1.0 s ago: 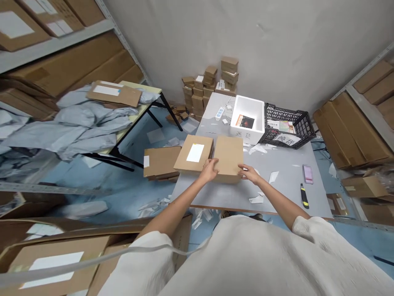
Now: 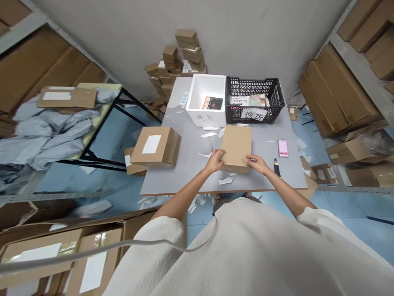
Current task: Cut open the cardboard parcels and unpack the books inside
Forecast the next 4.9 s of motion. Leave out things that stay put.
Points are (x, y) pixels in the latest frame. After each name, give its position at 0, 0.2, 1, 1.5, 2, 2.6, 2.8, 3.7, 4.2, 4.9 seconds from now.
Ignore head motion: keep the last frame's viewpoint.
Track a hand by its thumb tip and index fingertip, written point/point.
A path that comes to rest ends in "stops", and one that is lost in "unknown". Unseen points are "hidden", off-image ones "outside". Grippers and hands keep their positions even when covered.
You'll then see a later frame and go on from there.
left hand: (223, 162)/(225, 152) (226, 162)/(228, 153) (230, 165)/(233, 160) (231, 167)/(234, 162) (220, 156)/(222, 153) (221, 148)/(220, 142) (224, 144)/(221, 138) (219, 141)/(216, 139) (224, 148)/(219, 140) (225, 151)/(219, 137)
right hand: (245, 161)/(244, 158) (248, 163)/(246, 158) (252, 150)/(250, 145) (246, 140)/(246, 132) (256, 145)/(258, 139) (261, 149)/(262, 149) (259, 145)/(262, 140) (264, 139)/(265, 137) (259, 146)/(262, 145) (257, 148)/(262, 145)

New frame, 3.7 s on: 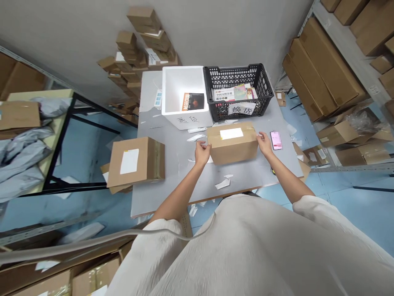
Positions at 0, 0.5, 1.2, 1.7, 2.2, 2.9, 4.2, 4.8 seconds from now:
oblong taped cardboard parcel: (232, 142) (232, 147) (234, 149) (235, 153) (232, 150) (232, 146) (234, 148) (235, 145)
left hand: (209, 144)/(205, 142) (216, 151)/(208, 142) (217, 153)/(208, 139) (219, 161)/(212, 141) (214, 148)/(208, 138) (214, 156)/(208, 149) (213, 138)/(205, 129) (217, 153)/(214, 143)
right hand: (256, 134)/(257, 132) (253, 142)/(255, 140) (251, 144)/(255, 140) (251, 149)/(254, 133) (249, 142)/(256, 127) (253, 150)/(257, 141) (251, 135)/(256, 127) (253, 145)/(256, 139)

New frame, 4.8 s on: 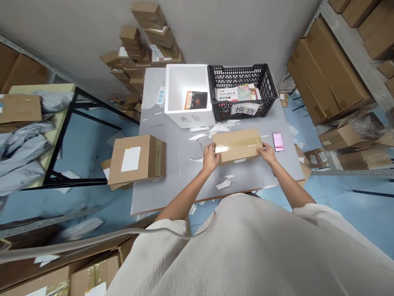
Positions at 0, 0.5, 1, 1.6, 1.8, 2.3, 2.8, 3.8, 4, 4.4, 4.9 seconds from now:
oblong taped cardboard parcel: (238, 146) (237, 145) (227, 144) (210, 145) (207, 145) (195, 151) (224, 142) (228, 139) (224, 141) (220, 144) (223, 147)
left hand: (219, 153)/(217, 143) (224, 155)/(226, 150) (214, 156)/(215, 148) (208, 150)/(210, 144) (197, 153)/(199, 148) (185, 156)/(183, 148) (214, 149)/(213, 142) (238, 147)/(231, 135) (222, 148)/(217, 136) (200, 153)/(198, 142) (202, 156)/(203, 149)
right hand: (256, 146)/(258, 141) (257, 148)/(258, 140) (251, 142)/(250, 137) (218, 148)/(218, 139) (218, 149)/(223, 139) (209, 155)/(210, 142) (237, 147)/(237, 136) (245, 140)/(243, 132) (241, 146)/(241, 139) (237, 152)/(240, 141) (240, 153)/(244, 142)

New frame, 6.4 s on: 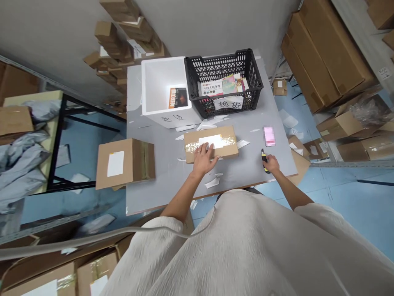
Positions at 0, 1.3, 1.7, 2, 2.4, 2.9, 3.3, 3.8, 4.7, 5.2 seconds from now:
black and yellow utility knife: (265, 160) (248, 147) (201, 151) (190, 151) (181, 152) (180, 152) (174, 153) (177, 154) (194, 148) (207, 145)
left hand: (218, 156)/(215, 145) (212, 158)/(214, 149) (200, 160)/(204, 150) (200, 161)/(203, 150) (199, 162)/(203, 150) (199, 162)/(203, 151) (200, 162)/(203, 151) (198, 163)/(203, 151) stops
right hand: (264, 162)/(266, 159) (252, 145)/(253, 145) (218, 145)/(222, 146) (210, 146)/(209, 143) (203, 148)/(205, 144) (205, 145)/(205, 143) (201, 146)/(203, 145) (203, 146)/(205, 145) (215, 144)/(216, 143) (223, 141)/(224, 141)

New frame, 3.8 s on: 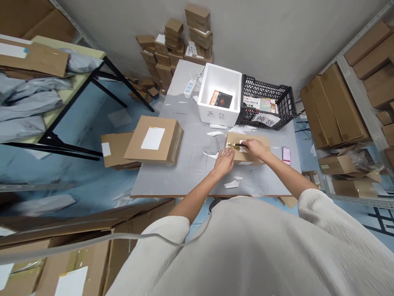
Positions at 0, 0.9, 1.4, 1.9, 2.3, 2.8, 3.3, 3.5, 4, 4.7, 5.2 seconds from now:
black and yellow utility knife: (239, 146) (249, 146) (256, 146) (271, 149) (277, 150) (280, 152) (277, 151) (277, 152) (270, 150) (274, 153) (278, 161)
left hand: (231, 160)/(236, 151) (231, 159)/(235, 151) (230, 158)/(233, 151) (230, 157)/(232, 150) (231, 156)/(232, 148) (248, 161)/(249, 149) stops
right hand: (244, 147)/(242, 146) (252, 148)/(251, 148) (259, 148)/(257, 148) (275, 150)/(272, 150) (280, 152)/(277, 151) (284, 155)/(281, 153) (280, 154)/(276, 152) (279, 154)/(276, 153) (276, 151)/(272, 151) (274, 156)/(276, 158) (274, 160)/(278, 164)

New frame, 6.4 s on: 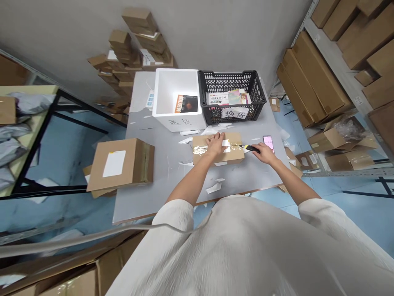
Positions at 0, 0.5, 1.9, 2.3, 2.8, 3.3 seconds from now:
black and yellow utility knife: (251, 148) (250, 148) (253, 136) (234, 136) (235, 137) (238, 149)
left hand: (226, 147)/(225, 134) (225, 147)/(225, 136) (225, 144)/(225, 138) (226, 163)/(223, 146) (215, 159)/(212, 152) (214, 152)/(215, 145)
right hand: (252, 151)/(250, 146) (252, 151)/(251, 145) (253, 140)/(253, 136) (235, 139)/(234, 136) (235, 141)/(236, 139) (238, 153)/(238, 149)

